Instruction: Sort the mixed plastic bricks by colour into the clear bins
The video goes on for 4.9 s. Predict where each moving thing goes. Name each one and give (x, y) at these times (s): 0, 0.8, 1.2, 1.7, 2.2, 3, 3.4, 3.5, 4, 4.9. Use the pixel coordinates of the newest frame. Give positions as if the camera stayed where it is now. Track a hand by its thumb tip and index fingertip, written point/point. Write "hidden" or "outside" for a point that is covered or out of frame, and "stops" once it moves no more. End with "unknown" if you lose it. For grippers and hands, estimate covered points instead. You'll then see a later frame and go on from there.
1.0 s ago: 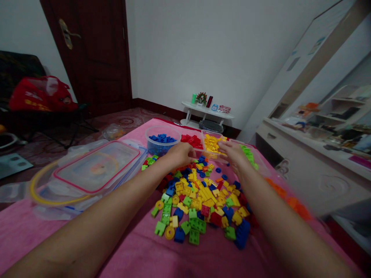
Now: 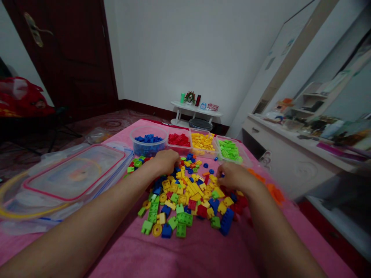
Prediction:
bunch of orange bricks: hidden hidden hidden (185, 157) (173, 129) (158, 113) (159, 113) (159, 113) (159, 115) (169, 124)
left hand: (169, 168)/(177, 168) (171, 170)/(178, 169) (171, 169)/(178, 169) (178, 160)/(181, 159) (173, 127)/(174, 129) (157, 111)/(160, 111) (160, 110)/(159, 112) (160, 109)/(159, 111) (160, 111)/(160, 112) (169, 123)/(171, 123)
right hand: (220, 180)/(218, 180) (249, 222)/(238, 210) (221, 194)/(211, 176) (231, 186)/(228, 187) (179, 173)/(176, 172) (147, 174)/(153, 167) (133, 171)/(136, 156) (130, 168)/(134, 154) (148, 180)/(152, 175) (154, 161)/(153, 160)

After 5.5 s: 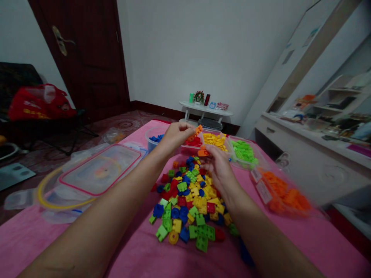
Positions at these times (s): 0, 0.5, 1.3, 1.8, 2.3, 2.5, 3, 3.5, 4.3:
bunch of orange bricks: (196, 132) (220, 164) hidden hidden hidden hidden hidden hidden hidden
left hand: (197, 131)/(197, 134) (220, 158)/(224, 155) (211, 155)/(212, 155) (205, 174)/(207, 172) (206, 174)/(214, 164) (204, 174)/(211, 172) (202, 154)/(202, 149) (191, 140)/(192, 139) (189, 137)/(192, 137)
right hand: (205, 148)/(201, 149) (222, 148)/(216, 153) (266, 164)/(263, 162) (216, 176)/(212, 167) (229, 199)/(221, 188) (224, 196)/(223, 189) (216, 158)/(213, 159) (194, 188)/(196, 186) (187, 178)/(192, 179)

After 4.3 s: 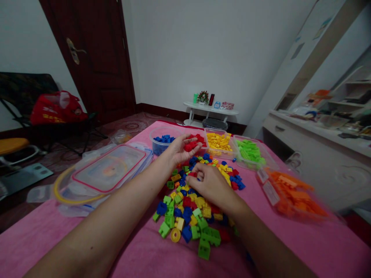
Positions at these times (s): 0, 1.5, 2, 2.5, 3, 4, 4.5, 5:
handful of red bricks: (190, 145) (209, 136) hidden hidden hidden hidden hidden hidden
handful of red bricks: hidden hidden hidden hidden hidden hidden (216, 177) (219, 169)
left hand: (192, 136)/(195, 137) (176, 120)/(178, 118) (183, 125)/(185, 124) (202, 141)/(205, 143) (202, 135)/(201, 139) (197, 133)/(200, 136) (200, 136)/(202, 140) (204, 150)/(204, 154)
right hand: (189, 177)/(194, 178) (212, 125)/(208, 127) (206, 139)/(205, 140) (216, 212)/(214, 202) (203, 195)/(200, 196) (191, 179)/(192, 178) (206, 168)/(206, 176) (233, 170)/(235, 171)

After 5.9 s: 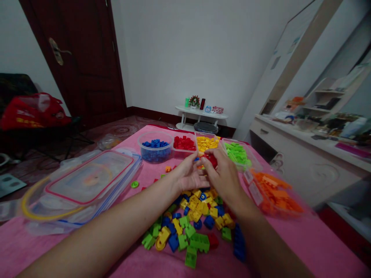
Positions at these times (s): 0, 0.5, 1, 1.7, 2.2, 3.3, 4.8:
handful of red bricks: (210, 161) (190, 156) hidden hidden hidden hidden hidden
handful of yellow bricks: hidden hidden hidden hidden hidden (225, 180) (208, 177)
left hand: (201, 153)/(210, 162) (189, 148)/(194, 147) (193, 128)/(191, 130) (189, 140)/(192, 137) (199, 170)/(202, 170) (195, 196)/(200, 195) (207, 163)/(204, 159)
right hand: (205, 158)/(204, 154) (228, 146)/(222, 148) (239, 143)/(231, 146) (230, 150)/(226, 155) (218, 179)/(211, 176) (216, 193)/(211, 182) (213, 156)/(204, 165)

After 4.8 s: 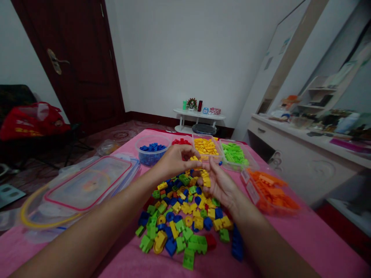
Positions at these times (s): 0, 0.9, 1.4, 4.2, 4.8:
handful of yellow bricks: (204, 178) (211, 138) hidden hidden hidden
left hand: (201, 164)/(199, 160) (183, 157)/(185, 158) (182, 169)/(189, 165) (154, 128)/(156, 130) (166, 191)/(180, 178)
right hand: (208, 157)/(199, 166) (222, 123)/(210, 132) (196, 171)/(194, 171) (184, 174)/(178, 169) (193, 185)/(188, 182)

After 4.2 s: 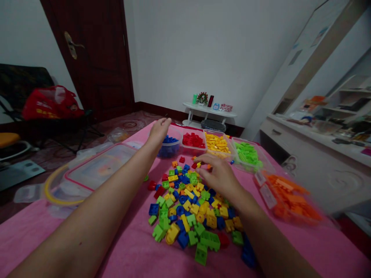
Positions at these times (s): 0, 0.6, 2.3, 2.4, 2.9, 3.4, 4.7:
handful of blue bricks: hidden (186, 169) (184, 131) hidden hidden hidden hidden
left hand: (169, 119)/(171, 121) (178, 184)/(191, 173) (187, 125)/(190, 127) (181, 120)/(182, 122) (202, 173)/(207, 167) (194, 179)/(201, 178) (200, 172)/(205, 174)
right hand: (198, 169)/(193, 164) (207, 181)/(201, 178) (223, 152)/(221, 151) (222, 153)/(221, 153) (220, 193)/(218, 190) (225, 185)/(224, 182) (224, 186)/(223, 186)

